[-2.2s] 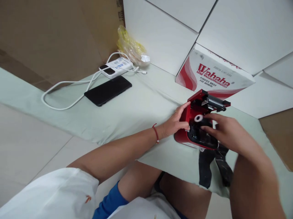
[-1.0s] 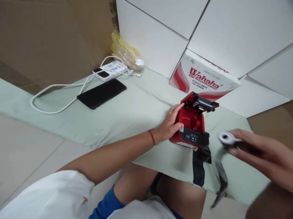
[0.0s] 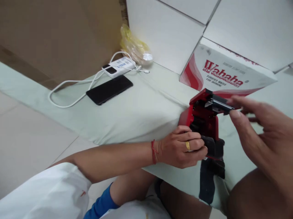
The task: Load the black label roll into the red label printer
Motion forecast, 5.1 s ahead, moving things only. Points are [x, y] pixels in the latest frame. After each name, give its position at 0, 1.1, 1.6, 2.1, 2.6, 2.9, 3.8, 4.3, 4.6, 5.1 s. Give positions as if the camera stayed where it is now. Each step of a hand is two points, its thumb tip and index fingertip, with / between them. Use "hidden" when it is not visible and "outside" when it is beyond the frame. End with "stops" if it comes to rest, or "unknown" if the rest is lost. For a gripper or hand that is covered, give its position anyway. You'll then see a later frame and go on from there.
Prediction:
red label printer: [201, 125] [199, 130] [198, 128] stops
black label roll: [215, 167] [215, 167] [215, 167] [215, 167] [215, 167] [215, 167] [203, 121] [201, 120] [199, 123] [201, 120]
black label roll: [198, 127] hidden [206, 130] [199, 122] [219, 145] [232, 160] [229, 174] stops
left hand: [199, 157]/[205, 154] [190, 133]/[193, 99] [190, 135]/[194, 97] [189, 131]/[192, 101] [189, 130]/[194, 102] [189, 130]/[194, 101] [189, 131]/[195, 100] [189, 130]/[195, 102] [189, 130]/[197, 104] [188, 130]/[198, 108]
right hand: [224, 115]/[222, 100] [220, 135]/[200, 133] [217, 154]/[195, 149] [199, 124]/[198, 121] unknown

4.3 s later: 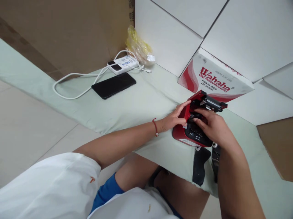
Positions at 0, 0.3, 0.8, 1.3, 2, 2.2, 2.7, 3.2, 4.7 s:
black label roll: [197, 117] [196, 118] [196, 117] [196, 115] [196, 119] [196, 121] hidden hidden [239, 141]
left hand: [187, 124]/[192, 101] [187, 124]/[194, 103] [186, 124]/[195, 106] [187, 124]/[196, 107] [195, 144]/[202, 139] [197, 146]/[205, 142] [195, 148]/[205, 147] [188, 125]/[192, 99] [186, 126]/[191, 102]
right hand: [196, 118]/[193, 111] [201, 144]/[194, 137] [197, 118]/[193, 112] [198, 118]/[195, 112] [217, 107]/[213, 104] [211, 105]/[211, 94] [212, 135]/[196, 123] [212, 148]/[195, 135] [238, 145]/[232, 137]

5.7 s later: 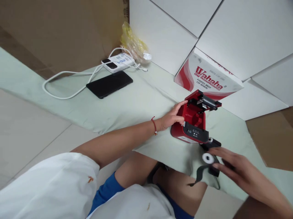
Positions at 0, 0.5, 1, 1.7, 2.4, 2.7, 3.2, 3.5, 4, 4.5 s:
red label printer: [190, 120] [190, 120] [190, 120] [194, 115] [194, 118] [193, 121] [196, 120] [193, 122] [192, 121] [190, 120]
black label roll: [211, 160] [193, 117] [191, 113] [191, 116] hidden hidden hidden hidden hidden [191, 119]
left hand: [183, 122]/[188, 101] [183, 122]/[186, 99] [189, 139]/[196, 132] [196, 143]/[202, 134] [198, 144]/[201, 137] [192, 143]/[202, 140] [186, 125]/[185, 102] [188, 125]/[184, 96] [186, 124]/[183, 96] [185, 124]/[184, 100]
right hand: [215, 161]/[205, 153] [195, 117]/[192, 112] [190, 115]/[188, 113] [219, 95]/[217, 89] [207, 121]/[197, 114] [204, 132]/[192, 119] [203, 150]/[197, 138] [202, 149]/[196, 138] [204, 146]/[195, 138] [198, 122]/[192, 118]

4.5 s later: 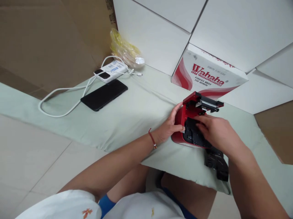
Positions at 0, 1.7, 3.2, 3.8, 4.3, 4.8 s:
black label roll: [217, 152] hidden [192, 123] hidden hidden [231, 162]
black label roll: [192, 124] [212, 139] stops
left hand: [186, 130]/[183, 103] [186, 129]/[185, 105] [190, 145]/[198, 143] [187, 145]/[194, 144] [183, 128]/[184, 105] [184, 129]/[183, 100]

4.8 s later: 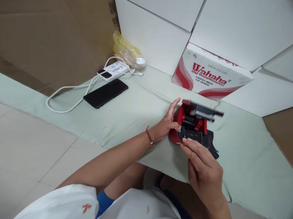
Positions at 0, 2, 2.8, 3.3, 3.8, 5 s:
black label roll: hidden [266, 174] [241, 139] [207, 127] [193, 115] [193, 123]
left hand: [181, 128]/[180, 98] [180, 126]/[183, 105] [180, 126]/[183, 105] [180, 126]/[183, 105] [180, 126]/[183, 105] [193, 150]/[203, 147]
right hand: [191, 157]/[178, 144] [268, 182]/[267, 168] [250, 140]/[232, 137] [201, 129]/[198, 124] [194, 117]/[190, 111] [210, 121]/[197, 110]

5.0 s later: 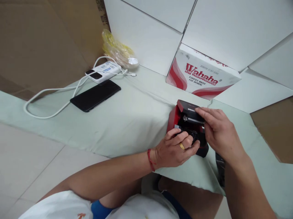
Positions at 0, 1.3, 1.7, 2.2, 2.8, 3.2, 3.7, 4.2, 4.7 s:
black label roll: [189, 123] hidden [187, 122] [188, 120] [199, 158] stops
black label roll: [220, 159] [220, 159] [220, 159] [220, 159] [220, 159] [224, 151] [207, 139] [185, 123] [182, 127]
left hand: [190, 150]/[200, 146] [178, 131]/[176, 100] [177, 130]/[176, 99] [175, 129]/[179, 106] [175, 129]/[179, 106] [175, 129]/[179, 106] [175, 129]/[179, 106] stops
right hand: [205, 120]/[192, 110] [205, 156]/[194, 152] [206, 156]/[196, 155] [188, 123]/[186, 118] [213, 160]/[206, 150] [224, 149]/[220, 143] unknown

